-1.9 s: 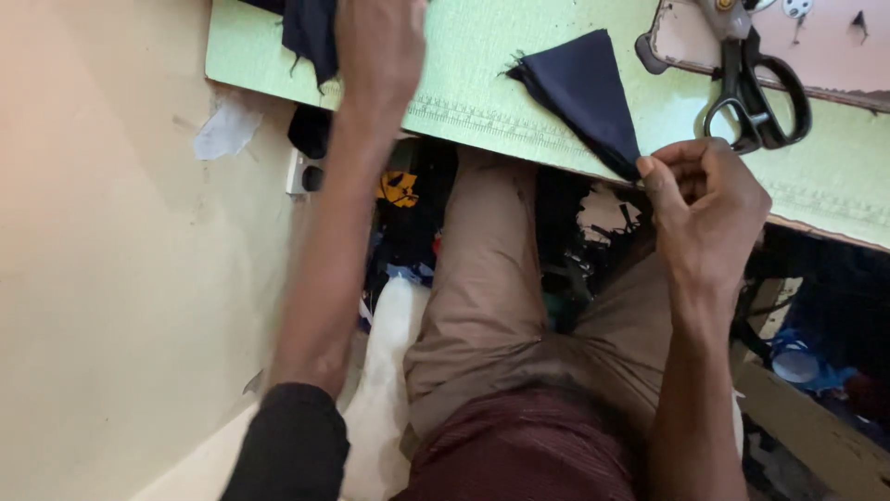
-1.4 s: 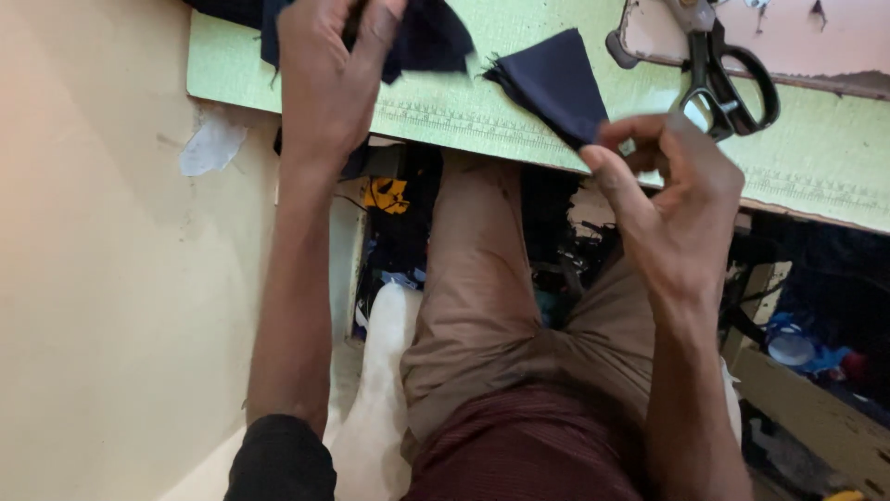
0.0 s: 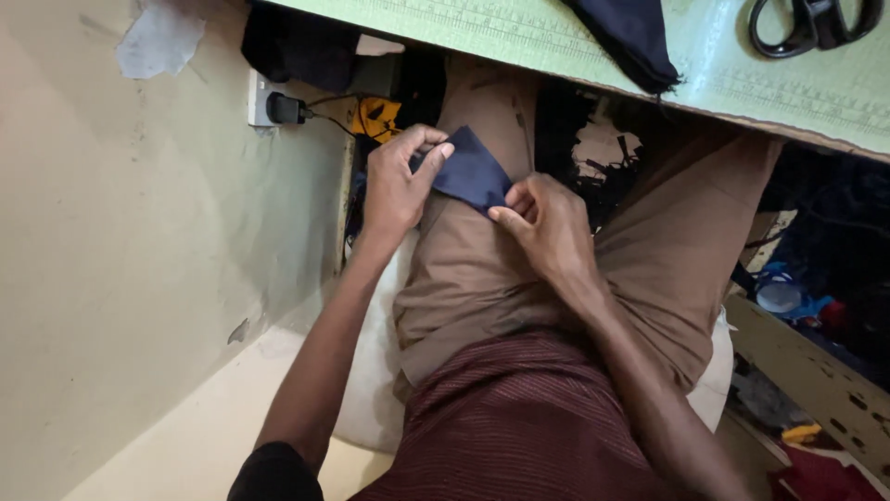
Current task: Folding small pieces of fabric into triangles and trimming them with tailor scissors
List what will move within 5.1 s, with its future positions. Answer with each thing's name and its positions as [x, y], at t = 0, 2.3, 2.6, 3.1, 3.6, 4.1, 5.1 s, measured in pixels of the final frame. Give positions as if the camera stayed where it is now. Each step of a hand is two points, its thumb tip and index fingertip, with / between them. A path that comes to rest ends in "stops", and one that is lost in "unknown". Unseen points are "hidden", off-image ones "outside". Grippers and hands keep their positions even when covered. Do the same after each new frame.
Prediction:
small navy fabric piece: [470, 170] [645, 13] outside outside stops
small navy fabric piece: hidden hidden hidden hidden [574, 59] [620, 145] [620, 166]
right hand: [491, 216]/[509, 203] [656, 54]/[677, 64] [679, 63]/[679, 65] [657, 49]/[663, 53] [587, 53]/[616, 79] [670, 71]/[671, 82] [650, 111]/[662, 160]

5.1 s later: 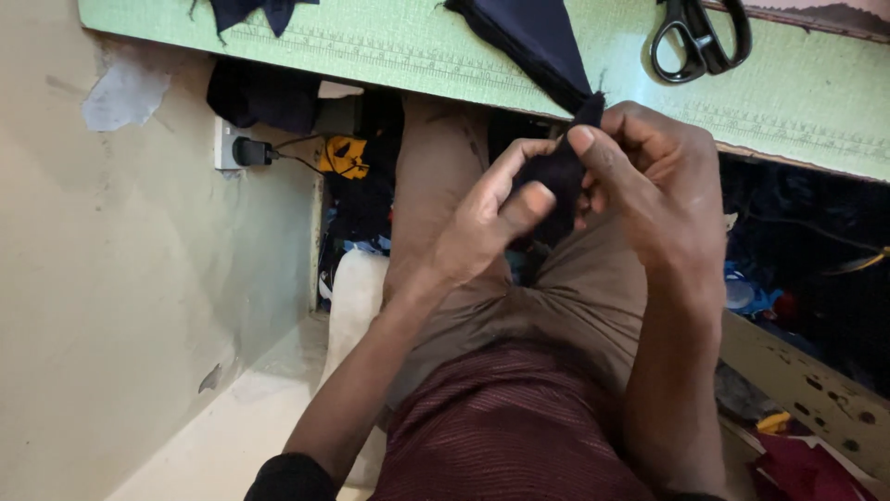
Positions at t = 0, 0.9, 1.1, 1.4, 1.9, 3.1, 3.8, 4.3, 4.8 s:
black-handled tailor scissors: [693, 31] [693, 31] [693, 31] [693, 31] [642, 144] [643, 205] [592, 262] [579, 248] [571, 238]
stack of folded navy fabric triangles: [531, 42] [531, 42] [531, 42] [538, 17] [530, 38] [552, 29] [524, 74] [533, 92] [537, 99]
small navy fabric piece: [556, 178] [547, 29] [568, 54] hidden hidden hidden hidden hidden hidden
right hand: [572, 130]/[588, 169] [595, 80]/[599, 97] [588, 86]/[598, 98] [697, 54]/[720, 52] [632, 221]/[625, 214] [627, 269]/[631, 289] [607, 322]/[600, 335] [579, 315]/[577, 312] [560, 286]/[579, 297]

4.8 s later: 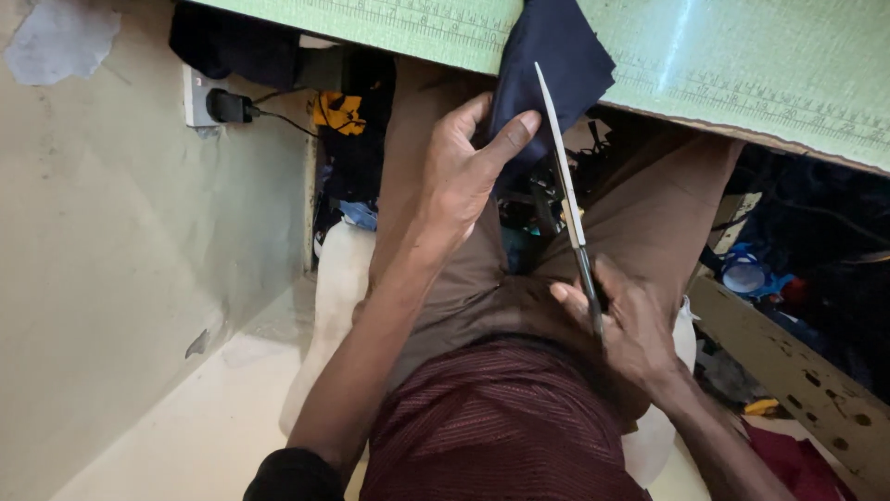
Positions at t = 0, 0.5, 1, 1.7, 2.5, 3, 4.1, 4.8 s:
black-handled tailor scissors: [577, 234] [569, 234] [564, 232] [558, 238] [550, 207] [629, 115] outside outside
stack of folded navy fabric triangles: [549, 77] [553, 84] [564, 94] [541, 88] [552, 112] [510, 152] outside outside
left hand: [536, 115]/[540, 114] [528, 102]/[534, 111] [530, 113]/[530, 122] [512, 99]/[519, 116] [525, 130]/[522, 139] [502, 126]/[508, 123] outside unknown
right hand: [559, 287]/[580, 300] [551, 305]/[561, 294] [542, 282]/[567, 298] [558, 309]/[549, 301] [530, 270]/[540, 267] [584, 173]/[593, 183] outside outside

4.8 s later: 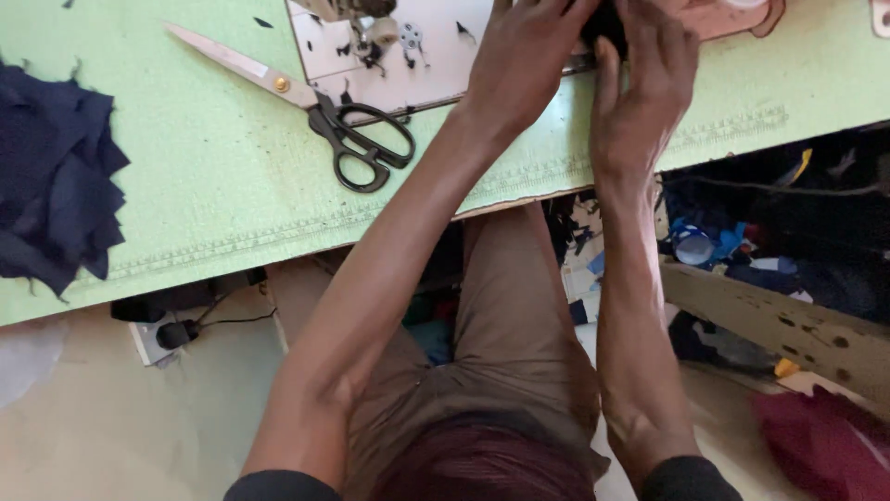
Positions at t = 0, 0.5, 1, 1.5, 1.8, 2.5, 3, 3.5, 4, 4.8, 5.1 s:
black-handled tailor scissors: [311, 103] [311, 103] [282, 104] [309, 114] [358, 138] stops
stack of folded navy fabric triangles: [606, 25] [495, 74] stops
small navy fabric piece: hidden hidden hidden outside [63, 220] [263, 274] [231, 216] [302, 193] [208, 244] [208, 244] hidden
small navy fabric piece: hidden hidden hidden hidden hidden outside outside outside [118, 314] [268, 301] [241, 224]
right hand: [609, 32]/outside [642, 107]/[635, 84] [298, 192]/[273, 152] [319, 158]/[311, 156] [223, 235]/[230, 226] [300, 260]/[312, 250] [326, 230]/[339, 236] [362, 211]/[392, 215] [244, 233]/[255, 220] [350, 304]/[362, 289] [337, 226]/[348, 234]

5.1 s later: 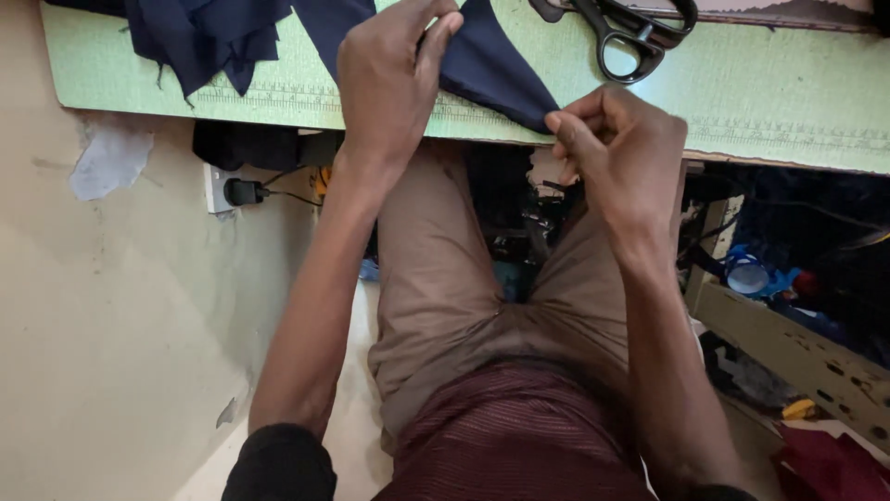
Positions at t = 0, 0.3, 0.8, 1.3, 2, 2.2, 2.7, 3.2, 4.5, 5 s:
small navy fabric piece: [325, 25] [325, 25] [325, 25] [341, 31] [488, 199] [545, 212] [513, 158] [494, 56] [487, 48] [487, 48]
small navy fabric piece: hidden hidden hidden hidden hidden hidden hidden hidden [266, 11] [480, 130]
left hand: [460, 22]/[457, 14] [467, 28]/[449, 33] [463, 61]/outside [378, 58]/[358, 69] [449, 194]/[466, 179] [462, 205]/[475, 139] [501, 107]/[505, 100] [460, 5]/outside outside [438, 72]/[442, 53]
right hand: [549, 115]/[554, 129] [545, 115]/[562, 127] [551, 111]/[568, 119] [445, 202]/[454, 215] [513, 170]/[509, 159] [547, 209]/[541, 191] [549, 195]/[560, 201] [547, 108]/[561, 116] [476, 156]/[502, 92] [532, 184]/[535, 190]

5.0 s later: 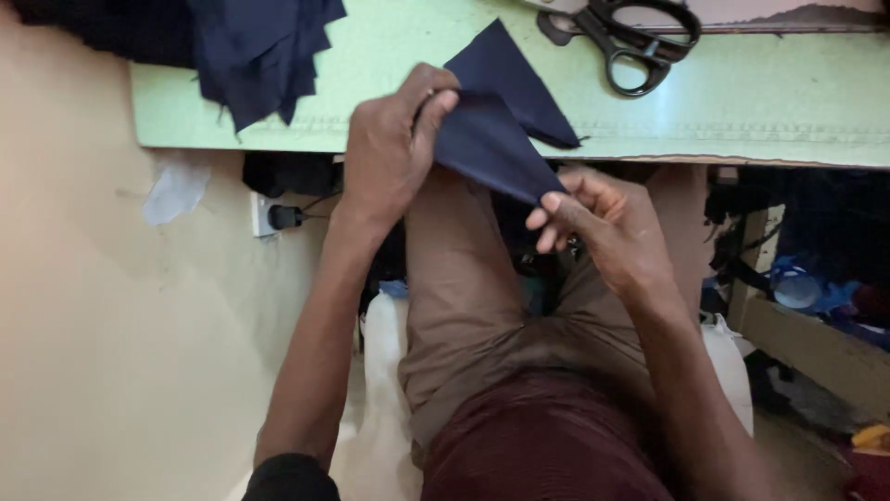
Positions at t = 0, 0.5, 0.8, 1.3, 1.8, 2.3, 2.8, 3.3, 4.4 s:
small navy fabric piece: [489, 146] [508, 74] [522, 85] [480, 77] [480, 77] [480, 77] hidden hidden hidden
small navy fabric piece: hidden hidden hidden hidden [256, 33] [488, 183] [509, 86] [525, 88] [530, 93]
left hand: [452, 99]/[455, 83] [470, 29]/[452, 32] [531, 96]/[516, 49] [240, 42]/[202, 31] [218, 31]/[237, 17] [479, 174]/[476, 151] [484, 59]/[473, 47] [516, 70]/[501, 33] [541, 105]/[534, 60]
right hand: [544, 194]/[547, 200] [559, 128]/[576, 137] [556, 132]/[583, 133] [564, 154]/[580, 152] [514, 182]/[522, 183] [512, 181]/[521, 168] [572, 138]/[567, 143] [553, 127]/[571, 134] outside

